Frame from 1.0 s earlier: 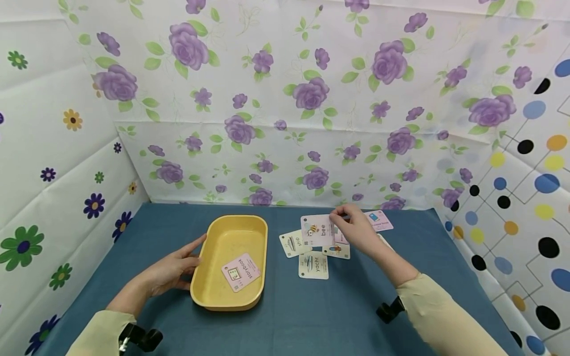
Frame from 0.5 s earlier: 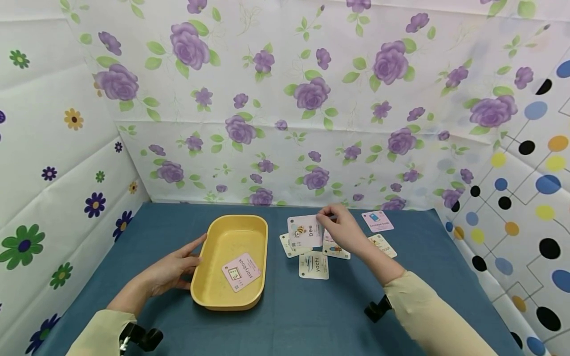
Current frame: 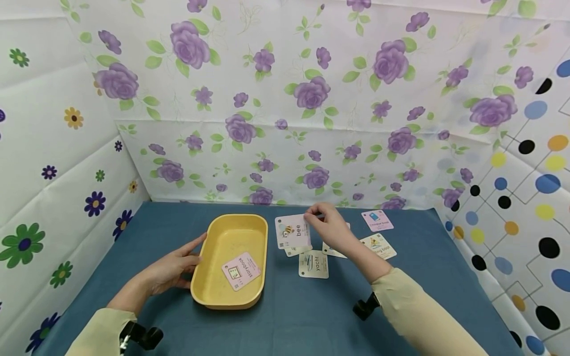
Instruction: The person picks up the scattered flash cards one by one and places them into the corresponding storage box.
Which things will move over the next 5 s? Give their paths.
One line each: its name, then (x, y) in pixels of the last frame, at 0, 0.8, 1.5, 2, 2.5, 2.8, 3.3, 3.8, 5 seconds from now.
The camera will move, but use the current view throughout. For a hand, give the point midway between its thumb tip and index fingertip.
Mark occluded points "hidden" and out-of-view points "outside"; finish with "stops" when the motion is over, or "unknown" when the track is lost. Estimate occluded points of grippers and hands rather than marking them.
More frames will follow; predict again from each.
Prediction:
pink bee flash card: (292, 231) (272, 234) (252, 236) (243, 240) (240, 246) (240, 251) (240, 253) (243, 260) (243, 260)
right hand: (301, 215) (281, 217) (261, 219) (251, 221) (245, 228) (243, 233) (242, 234) (243, 229) (251, 223)

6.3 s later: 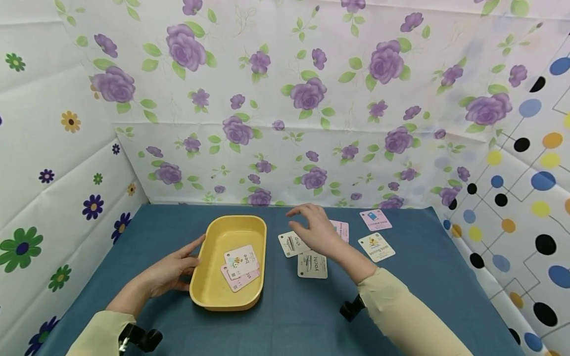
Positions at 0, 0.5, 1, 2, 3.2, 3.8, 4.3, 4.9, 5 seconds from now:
right hand: (285, 219) (302, 216) (325, 213) (363, 212) (374, 228) (371, 235) (368, 238) stops

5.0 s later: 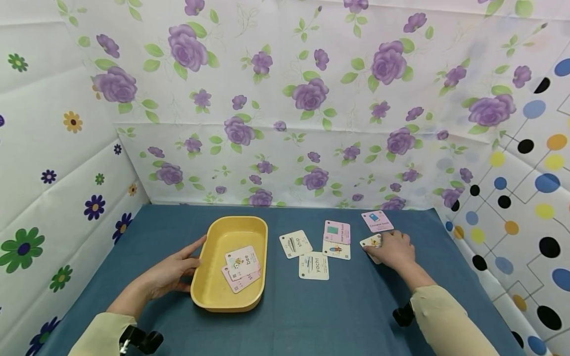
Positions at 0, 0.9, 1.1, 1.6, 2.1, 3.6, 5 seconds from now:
cream sailing boat flash card: (377, 246) (377, 248) (378, 249) (381, 250) (384, 253) (380, 243) (359, 239)
right hand: (368, 240) (370, 239) (372, 237) (379, 237) (384, 237) (384, 228) (364, 224)

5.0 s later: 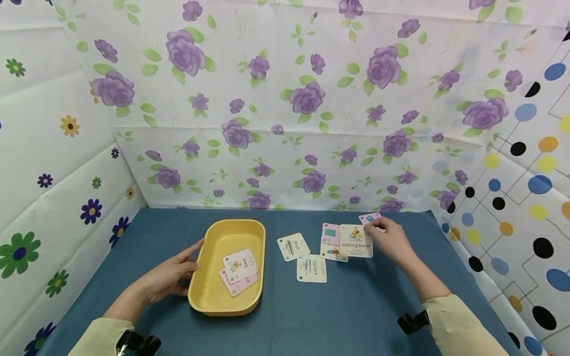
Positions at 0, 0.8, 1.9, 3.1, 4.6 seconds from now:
cream sailing boat flash card: (356, 241) (338, 240) (308, 234) (275, 237) (241, 252)
right hand: (361, 226) (344, 224) (314, 218) (281, 219) (246, 232)

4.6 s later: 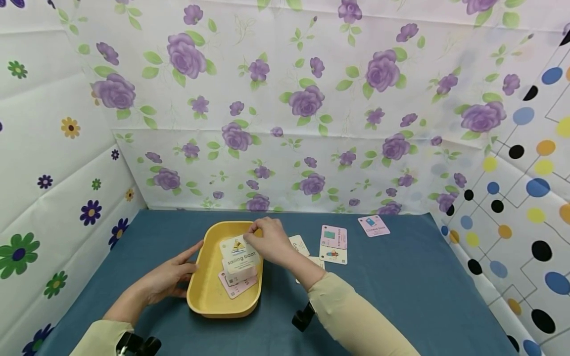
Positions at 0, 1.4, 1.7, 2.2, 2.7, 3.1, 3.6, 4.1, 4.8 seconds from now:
cream sailing boat flash card: (240, 254) (234, 277) (235, 278) (232, 281) (230, 283) (231, 289) stops
right hand: (245, 234) (234, 256) (234, 258) (228, 262) (226, 262) (226, 258) (227, 253) (230, 246) (251, 232)

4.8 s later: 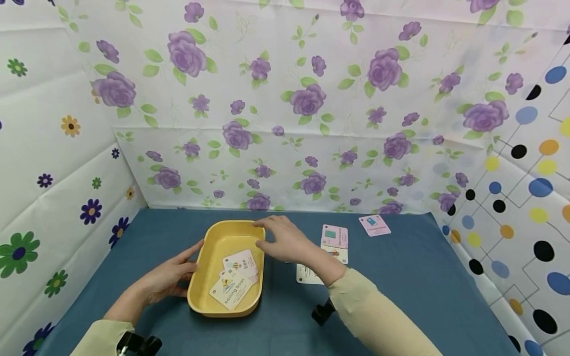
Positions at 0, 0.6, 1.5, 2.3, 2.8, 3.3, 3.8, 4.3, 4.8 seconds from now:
right hand: (252, 232) (276, 225) (317, 221) (342, 225) (363, 227) (373, 227) stops

